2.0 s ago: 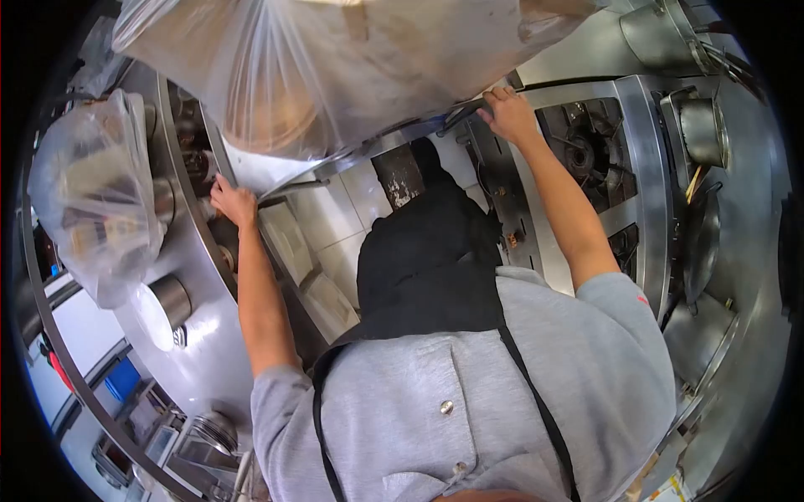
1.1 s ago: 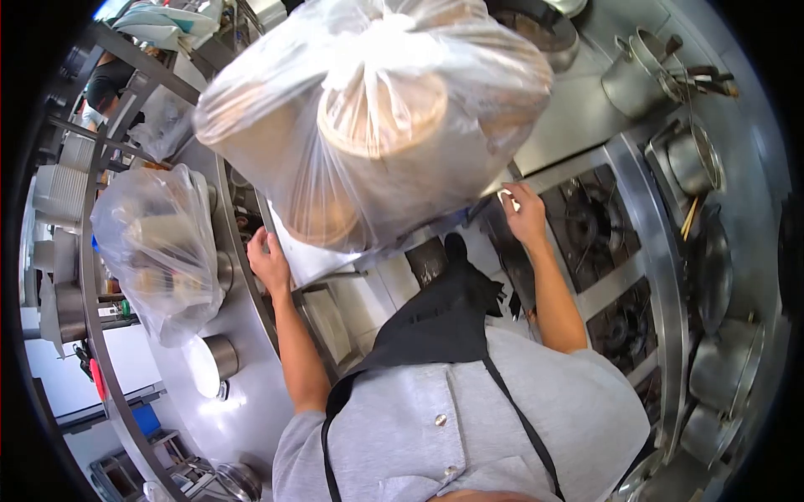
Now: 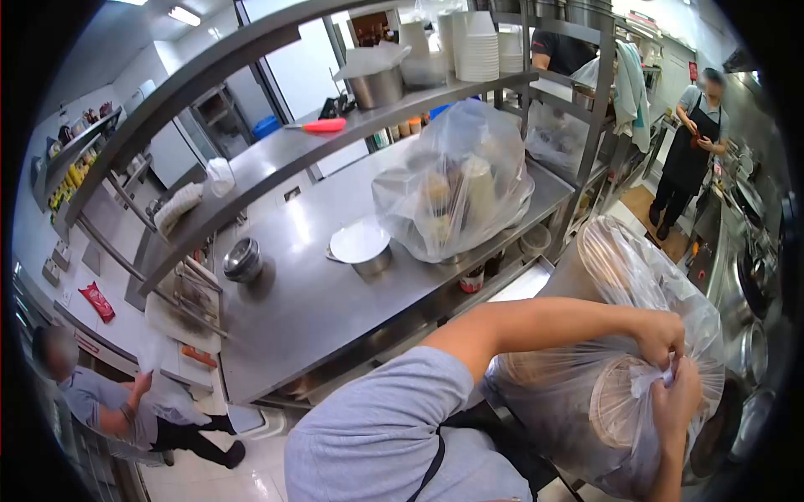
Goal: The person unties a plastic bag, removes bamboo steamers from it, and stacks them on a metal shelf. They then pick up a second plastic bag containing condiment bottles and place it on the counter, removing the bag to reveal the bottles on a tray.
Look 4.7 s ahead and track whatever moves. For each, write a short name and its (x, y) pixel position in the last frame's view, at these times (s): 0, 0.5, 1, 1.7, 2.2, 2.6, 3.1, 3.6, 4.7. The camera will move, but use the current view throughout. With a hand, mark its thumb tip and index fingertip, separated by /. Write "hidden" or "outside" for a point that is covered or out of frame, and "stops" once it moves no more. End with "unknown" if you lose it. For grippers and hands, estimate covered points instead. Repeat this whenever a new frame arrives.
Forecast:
large clear plastic bag: (609, 358) (643, 359) (651, 370) (627, 400) (546, 394) (516, 402) (541, 384) stops
short pale bamboo steamer stack: (538, 359) (538, 359) (538, 359) (538, 359) (538, 359) (538, 359) (536, 358) (532, 358) (293, 299)
left hand: (660, 363)/(672, 360) (687, 346)/(677, 347) (573, 203)/(580, 199) (455, 366)/(494, 361) (518, 422)/(551, 409) (485, 385)/(482, 384) (522, 325)/(527, 329) (517, 316)/(527, 324) (273, 299)/(293, 294)
right hand: (665, 377)/(675, 368) (676, 402)/(681, 388) (721, 411)/(726, 398) outside/(641, 495) (547, 473)/(563, 472) (484, 426)/(493, 426) (502, 384)/(524, 389) (497, 382)/(520, 383) (317, 332)/(335, 310)

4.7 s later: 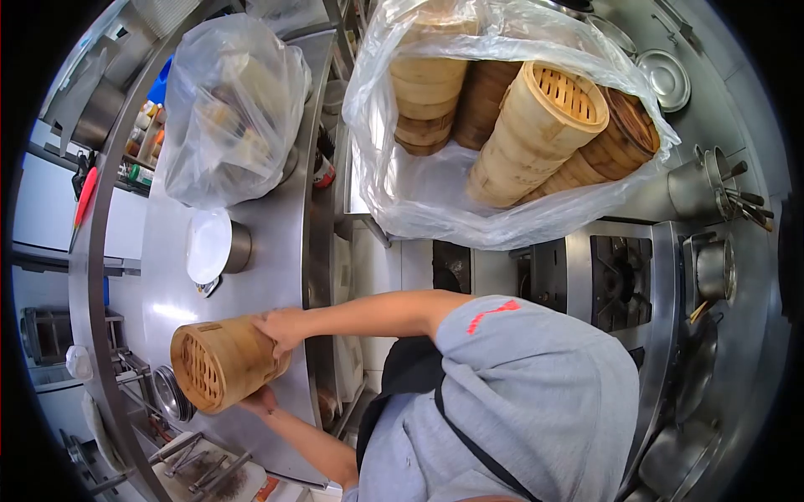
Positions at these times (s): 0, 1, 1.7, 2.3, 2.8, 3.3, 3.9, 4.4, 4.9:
large clear plastic bag: (484, 163) (513, 127) (540, 154) (487, 195) (472, 185) stops
short pale bamboo steamer stack: (229, 361) (232, 360) (232, 360) (232, 360) (232, 360) (232, 360) (232, 360) (232, 360) (250, 367)
dark-rimmed brown bamboo steamer stack: (622, 132) (622, 132) (622, 132) (622, 132) (622, 129) (657, 169) (209, 339) (173, 388) (186, 352)
left hand: (221, 385)/(225, 359) outside (368, 91)/(370, 92) (433, 218)/(434, 210) (614, 207)/(597, 151) (630, 238)/(622, 166) (278, 395)/(207, 416) (209, 406)/(182, 413) (268, 380)/(224, 383)
right hand: (276, 356)/(262, 322) (595, 19)/(591, 12) (652, 113)/(635, 103) (597, 217)/(592, 205) (652, 171)/(638, 135) (685, 209)/(678, 185) (279, 384)/(243, 293) (205, 401)/(152, 339) (265, 353)/(216, 306)

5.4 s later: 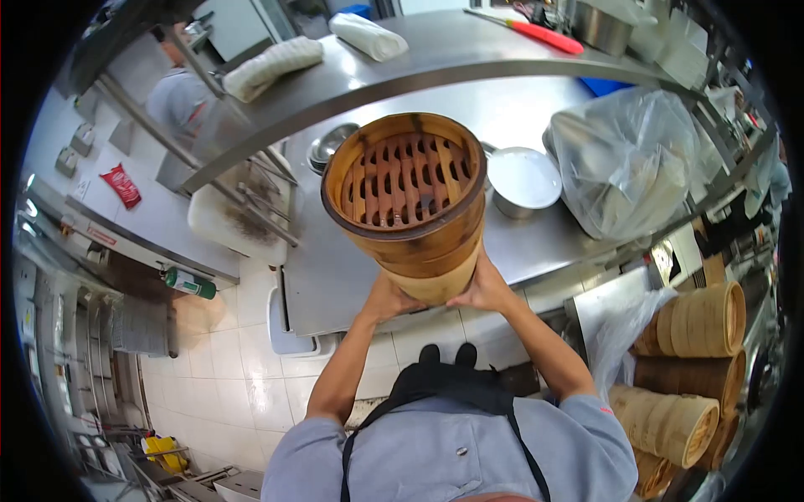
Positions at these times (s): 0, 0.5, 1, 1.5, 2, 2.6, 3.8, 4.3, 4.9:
large clear plastic bag: (622, 351) (622, 351) (622, 351) (622, 351) (622, 351) (622, 351) (622, 351) (622, 351) (623, 408)
short pale bamboo steamer stack: (430, 276) (245, 154) hidden hidden hidden hidden hidden hidden hidden
dark-rimmed brown bamboo steamer stack: (408, 195) outside hidden hidden hidden hidden hidden hidden hidden
left hand: (427, 307)/(420, 254) (284, 296)/(205, 177) unknown
right hand: (447, 303)/(475, 222) (327, 284)/(328, 65) unknown

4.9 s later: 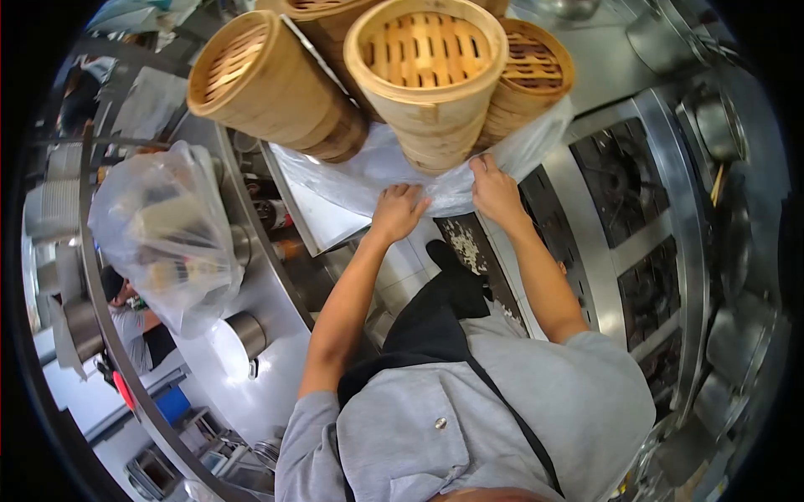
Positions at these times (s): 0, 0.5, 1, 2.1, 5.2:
golden bamboo steamer stack with two-tone slats: (528, 82) (528, 82) (512, 81) (583, 117) hidden
left hand: (423, 195)/(419, 182) (495, 152)/(494, 143) (468, 152)/(460, 138) (533, 197)/(478, 113) unknown
right hand: (481, 176)/(478, 163) (540, 121)/(543, 112) (554, 86)/(536, 80) (593, 164)/(581, 148) outside

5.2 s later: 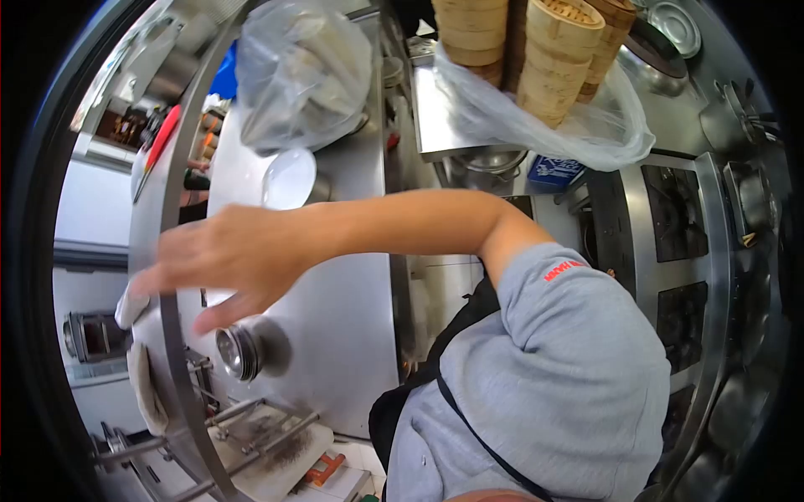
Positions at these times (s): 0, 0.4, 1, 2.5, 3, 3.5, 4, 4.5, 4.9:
right hand: (205, 330)/(144, 290) (481, 90)/(487, 77) (478, 81)/(504, 60) unknown

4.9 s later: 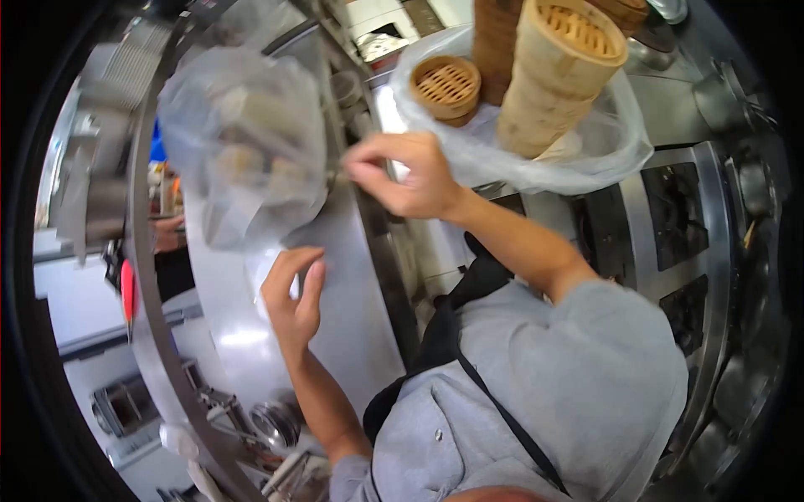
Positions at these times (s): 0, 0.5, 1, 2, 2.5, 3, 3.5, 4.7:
large clear plastic bag: (521, 132) (509, 117) (521, 118) stops
small stack of brown bamboo steamers: (445, 90) (444, 88) (442, 88) outside outside outside outside hidden
left hand: (319, 261)/(317, 251) (433, 131)/(433, 138) (405, 83)/(420, 80) unknown
right hand: (356, 166)/(355, 164) (464, 85)/(481, 85) (459, 84)/(479, 77) outside unknown

